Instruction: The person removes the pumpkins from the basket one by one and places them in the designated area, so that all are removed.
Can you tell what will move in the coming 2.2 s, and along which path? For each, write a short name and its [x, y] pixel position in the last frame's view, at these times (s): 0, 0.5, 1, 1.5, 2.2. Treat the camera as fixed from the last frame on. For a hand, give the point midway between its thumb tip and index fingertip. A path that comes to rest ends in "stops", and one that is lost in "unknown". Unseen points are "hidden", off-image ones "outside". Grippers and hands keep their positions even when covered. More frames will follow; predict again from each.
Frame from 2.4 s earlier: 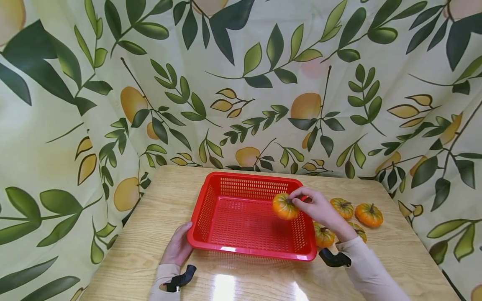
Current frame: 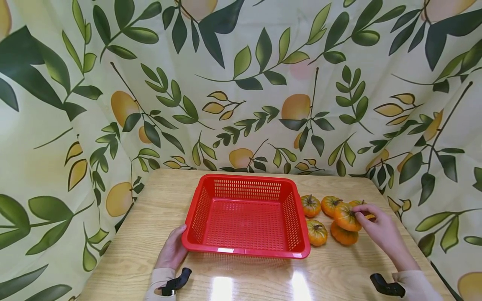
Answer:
small orange pumpkin: [348, 217] [362, 223] [373, 229] [377, 234] [375, 237]
right hand: [359, 213] [377, 219] [389, 225] [392, 230] [390, 232]

